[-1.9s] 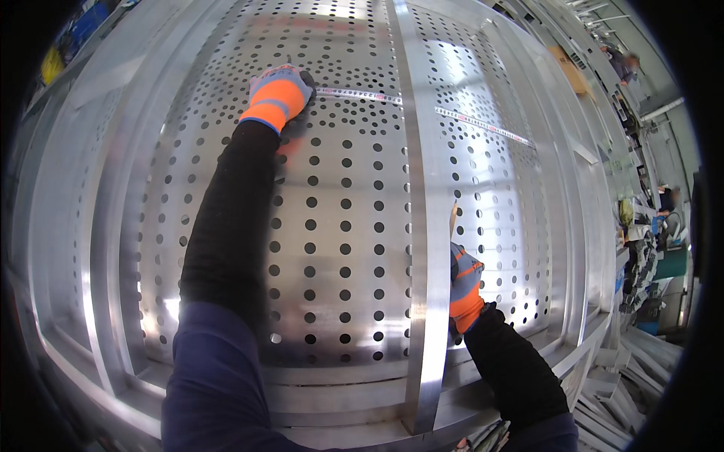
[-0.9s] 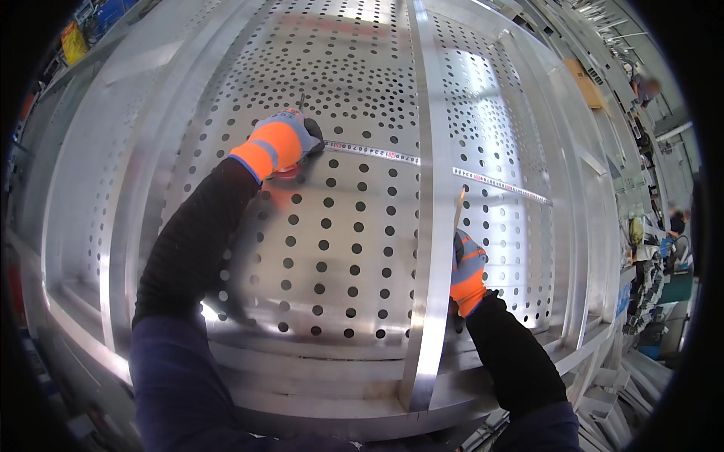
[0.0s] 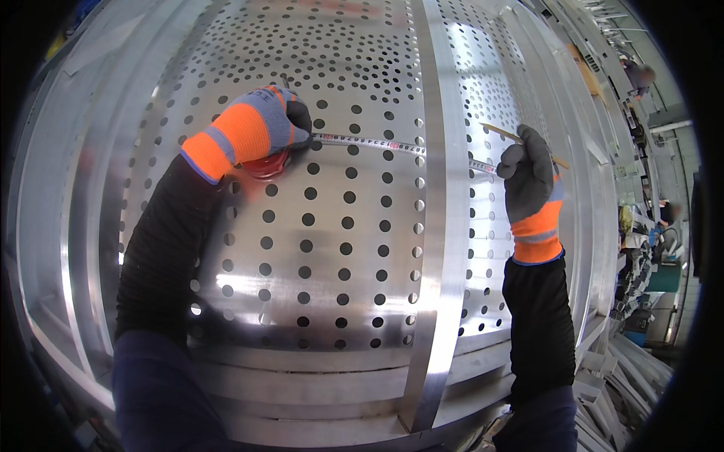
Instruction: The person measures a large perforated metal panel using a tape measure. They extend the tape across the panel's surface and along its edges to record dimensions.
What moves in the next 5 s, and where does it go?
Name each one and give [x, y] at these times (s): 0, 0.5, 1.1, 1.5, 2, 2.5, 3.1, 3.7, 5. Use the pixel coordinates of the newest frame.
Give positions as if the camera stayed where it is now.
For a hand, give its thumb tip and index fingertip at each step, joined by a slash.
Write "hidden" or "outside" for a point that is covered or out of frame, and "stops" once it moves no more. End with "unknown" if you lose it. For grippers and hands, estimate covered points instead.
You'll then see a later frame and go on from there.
wooden pencil: [520, 141] [478, 187] [472, 176] stops
right hand: [542, 141]/[514, 124] [452, 173]/[448, 156] [437, 171]/[431, 158] [438, 171]/[430, 159] [435, 174]/[429, 159] [435, 173]/[429, 157] stops

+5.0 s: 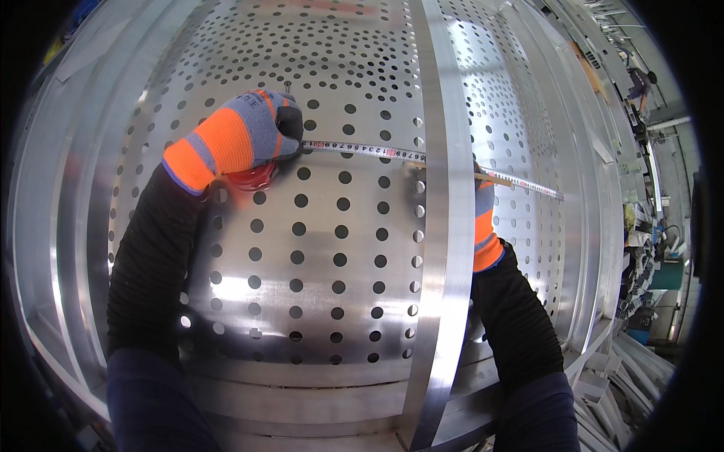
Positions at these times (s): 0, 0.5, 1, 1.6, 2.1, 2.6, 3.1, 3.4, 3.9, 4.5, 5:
red tape measure: [257, 172] [256, 172] [257, 172] [257, 172] [257, 172] [258, 171] [257, 172] [258, 171] [258, 170] [249, 154] [196, 200]
wooden pencil: [476, 176] [476, 176] [477, 176] [477, 176] [478, 178] [479, 176] [480, 177] [480, 176] [474, 177] [463, 161] [561, 251]
right hand: [442, 175]/[433, 159] [444, 176]/[435, 161] [444, 174]/[434, 159] [442, 176]/[435, 160] [446, 176]/[438, 161] [448, 173]/[437, 164] [446, 172]/[436, 163] [443, 175]/[433, 164] [446, 174]/[438, 170] [447, 153]/[439, 168] [555, 242]/[543, 245]

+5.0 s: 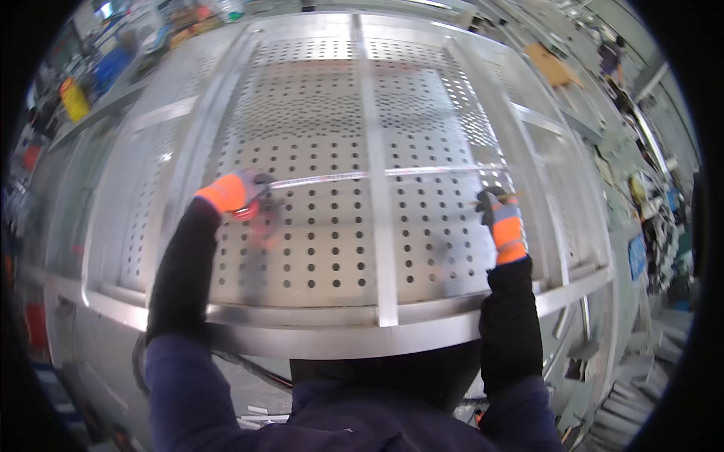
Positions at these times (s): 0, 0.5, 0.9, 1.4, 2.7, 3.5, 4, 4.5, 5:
red tape measure: [249, 205] [192, 226] [192, 226] [191, 227] [240, 189] [220, 198] [254, 180] [246, 120] [248, 113]
wooden pencil: [493, 198] [463, 187] [464, 185] [466, 186] [421, 188] hidden hidden hidden hidden
left hand: [262, 188]/[261, 184] [204, 209]/[208, 209] [203, 210]/[208, 212] [206, 211]/[208, 210] [257, 168]/[258, 170] [246, 176]/[247, 179] [258, 163]/[261, 163] [254, 110]/[255, 111] [256, 105]/[257, 108]
right hand: [483, 192]/[477, 199] [444, 187]/[449, 200] [452, 191]/[456, 201] [457, 194]/[457, 202] [422, 197]/[424, 209] [392, 233]/[392, 227] [517, 115]/[520, 108] [508, 112]/[510, 112] [502, 114]/[506, 109]

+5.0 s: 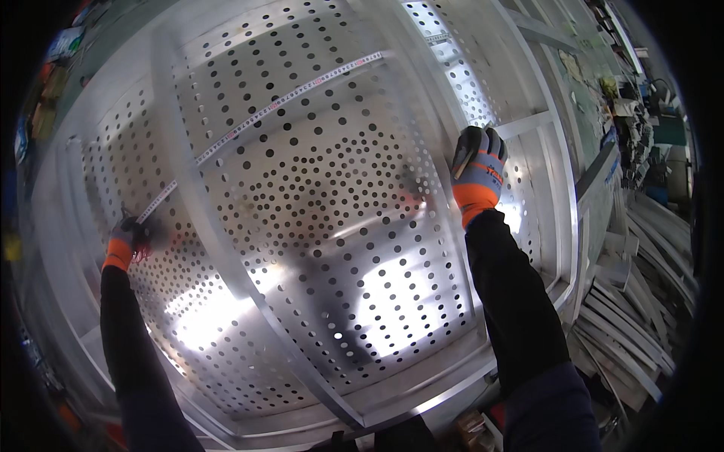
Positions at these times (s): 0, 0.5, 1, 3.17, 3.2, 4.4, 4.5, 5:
red tape measure: [138, 237] [164, 201] [164, 203] [165, 215] stops
left hand: [137, 222]/[140, 219] [164, 185]/[169, 179] [159, 194]/[160, 183] [159, 207]/[163, 203] stops
right hand: [464, 142]/[472, 130] [466, 149]/[478, 134] [470, 142]/[477, 132] [227, 187]/[244, 180] [226, 186]/[243, 180] [233, 184]/[241, 184] stops

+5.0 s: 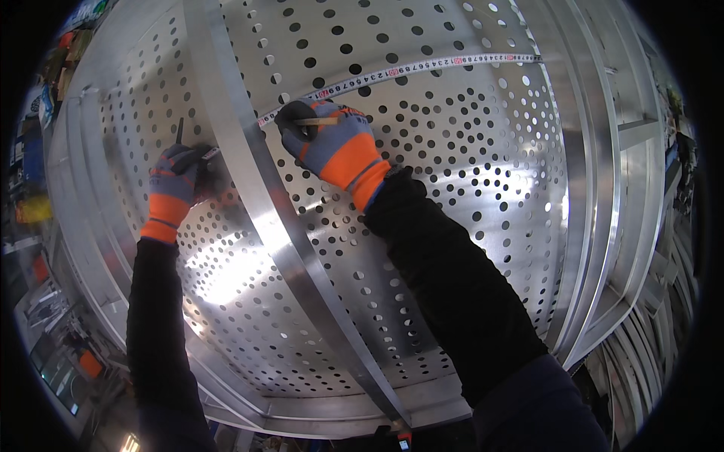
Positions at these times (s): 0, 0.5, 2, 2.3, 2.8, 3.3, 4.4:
red tape measure: [201, 172] [201, 172] [233, 363] [283, 437] [277, 446] hidden hidden
left hand: [192, 163]/[197, 157] [191, 165]/[197, 155] [219, 335]/[229, 334] [270, 419]/[266, 410] [250, 419]/[255, 406] unknown
right hand: [288, 130]/[308, 136] [289, 134]/[296, 128] [603, 237]/[607, 224] [592, 219]/[583, 221] [601, 222]/[586, 228] stops

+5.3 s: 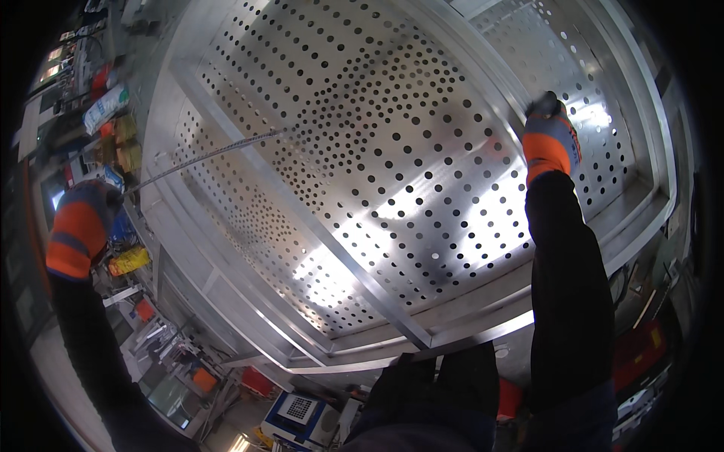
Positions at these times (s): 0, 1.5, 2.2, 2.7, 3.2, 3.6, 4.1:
red tape measure: [113, 206] [141, 253] [254, 361] [259, 355] [267, 350] [270, 348] [288, 324]
left hand: [110, 201]/[107, 199] [148, 213]/[149, 200] [263, 333]/[270, 308] [268, 339]/[262, 330] [278, 333]/[272, 326] [286, 324]/[275, 322] [307, 298]/[291, 288]

